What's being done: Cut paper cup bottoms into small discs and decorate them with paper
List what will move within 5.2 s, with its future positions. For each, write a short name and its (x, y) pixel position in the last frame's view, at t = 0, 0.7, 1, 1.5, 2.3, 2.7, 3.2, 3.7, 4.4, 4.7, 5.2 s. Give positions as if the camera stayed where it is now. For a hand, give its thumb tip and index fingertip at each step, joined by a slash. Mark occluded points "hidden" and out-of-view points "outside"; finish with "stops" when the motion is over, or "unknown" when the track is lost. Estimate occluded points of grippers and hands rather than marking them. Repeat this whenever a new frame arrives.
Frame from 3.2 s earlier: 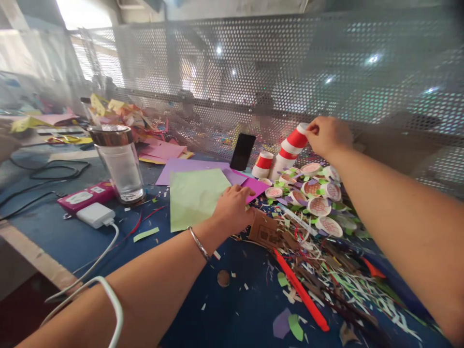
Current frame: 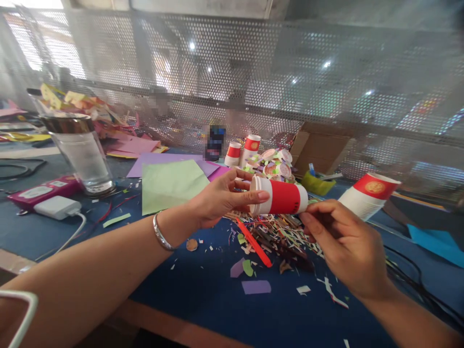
red and white paper cup: (283, 197) (286, 200) (287, 200) (272, 206) (238, 225) (224, 220) (205, 214) stops
red and white paper cup: (257, 195) (262, 194) (260, 194) (236, 160) (266, 184) (267, 195) (240, 182) (261, 203) (311, 250) (287, 231) (278, 216)
left hand: (273, 196)/(256, 184) (275, 199)/(254, 198) (271, 191)/(254, 197) (228, 157)/(219, 162) (266, 198)/(247, 171) (265, 209)/(261, 175) (239, 186)/(237, 167) unknown
right hand: (303, 216)/(305, 218) (305, 216)/(307, 221) (307, 216)/(309, 221) (293, 216)/(294, 221) (263, 231)/(256, 223) (265, 243)/(247, 228) (278, 247)/(279, 250) (290, 240)/(295, 245) (299, 220)/(298, 218) (298, 217)/(293, 216) (298, 210)/(292, 217)

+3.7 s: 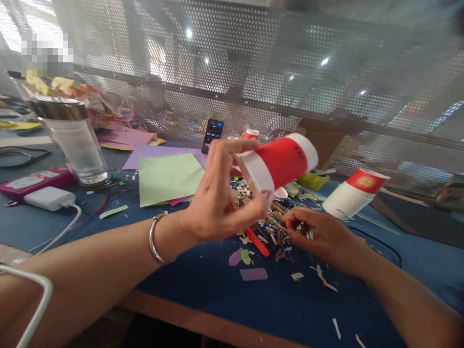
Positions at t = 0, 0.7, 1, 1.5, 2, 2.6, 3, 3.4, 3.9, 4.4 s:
red and white paper cup: (261, 194) (308, 238) (285, 221) (276, 207) (275, 205) (282, 222) (282, 207) (290, 212) (279, 190) (283, 183)
right hand: (286, 230)/(291, 235) (295, 211)/(294, 209) (295, 209)/(290, 208) (295, 201)/(289, 208) (297, 199)/(289, 204) (297, 201)/(289, 204) (302, 199)/(296, 198) (305, 198)/(304, 191) (307, 206)/(300, 199) (291, 217)/(282, 217)

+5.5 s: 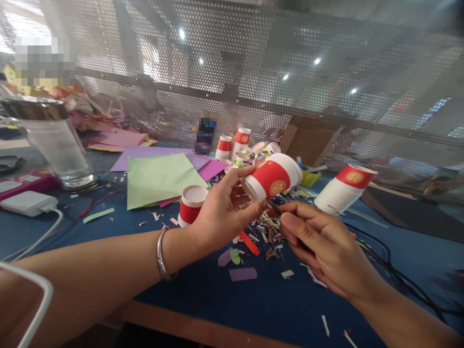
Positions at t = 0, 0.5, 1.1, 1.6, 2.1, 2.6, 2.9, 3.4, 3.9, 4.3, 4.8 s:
red and white paper cup: (273, 179) (277, 186) (272, 180) (271, 180) (271, 180) (274, 182) (279, 189) (282, 189) stops
small dark snips: (276, 208) (284, 215) (287, 222) (289, 223) (289, 224) (289, 227) (288, 226) (287, 220) (284, 213) stops
left hand: (270, 204)/(257, 174) (273, 214)/(253, 190) (269, 208)/(246, 183) (272, 203)/(248, 181) (268, 206)/(249, 182) (267, 210)/(253, 185) (270, 215)/(256, 189) (278, 211)/(261, 195) (275, 198)/(260, 194) (278, 201)/(261, 194) (281, 202)/(263, 191)
right hand: (283, 213)/(274, 219) (285, 210)/(280, 225) (283, 210)/(285, 233) (284, 208)/(288, 233) (282, 210)/(287, 234) stops

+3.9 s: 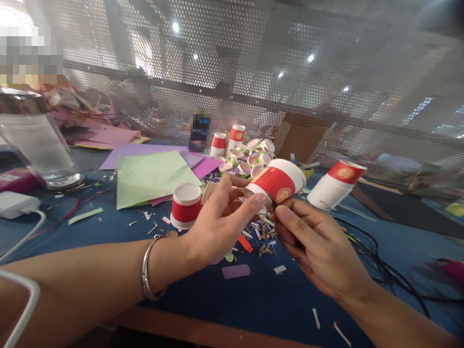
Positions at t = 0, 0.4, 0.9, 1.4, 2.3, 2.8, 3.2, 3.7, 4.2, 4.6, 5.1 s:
red and white paper cup: (276, 184) (275, 185) (274, 185) (277, 186) (279, 183) (281, 186) (280, 186) (284, 182) (280, 185) (285, 181) (284, 181)
left hand: (266, 195)/(252, 191) (270, 197)/(253, 191) (273, 199)/(255, 187) (273, 203)/(261, 193) (272, 192)/(251, 188) (276, 206)/(257, 194) (264, 213)/(264, 196) (277, 196)/(257, 184) (268, 216)/(262, 192) (275, 209)/(255, 178) (279, 204)/(255, 185)
right hand: (277, 206)/(278, 226) (273, 208)/(276, 229) (273, 206)/(276, 228) (274, 209)/(279, 231) (276, 207)/(278, 227) (276, 213)/(278, 233) (276, 213)/(277, 235) (283, 210)/(281, 229) (277, 217)/(275, 233) (281, 210)/(276, 227) (281, 213)/(274, 226)

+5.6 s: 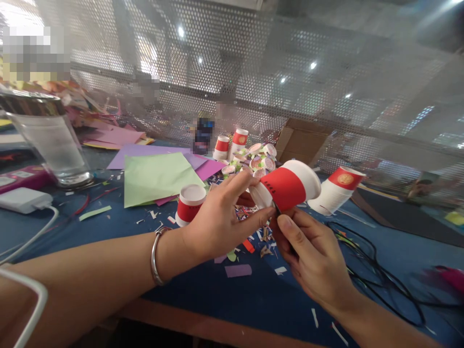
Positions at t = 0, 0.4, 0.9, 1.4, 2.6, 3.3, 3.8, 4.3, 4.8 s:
left hand: (273, 213)/(264, 194) (277, 210)/(260, 190) (281, 208)/(260, 190) (276, 207)/(261, 187) (270, 214)/(265, 191) (279, 205)/(254, 190) (278, 213)/(263, 193) (277, 212)/(262, 190) (274, 200)/(256, 185)

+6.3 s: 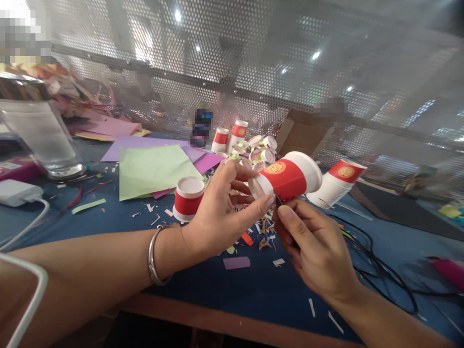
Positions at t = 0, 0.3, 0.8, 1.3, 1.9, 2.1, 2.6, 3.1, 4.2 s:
red and white paper cup: (286, 179) (284, 176) (286, 177) (287, 178) (289, 177) (293, 176) (296, 176) (292, 178) (281, 179)
left hand: (273, 200)/(256, 183) (265, 201)/(262, 182) (269, 207)/(262, 187) (274, 209)/(257, 184) (278, 205)/(255, 180) (277, 192)/(255, 179) (274, 193)/(264, 173) (279, 204)/(258, 182) (279, 205)/(254, 187)

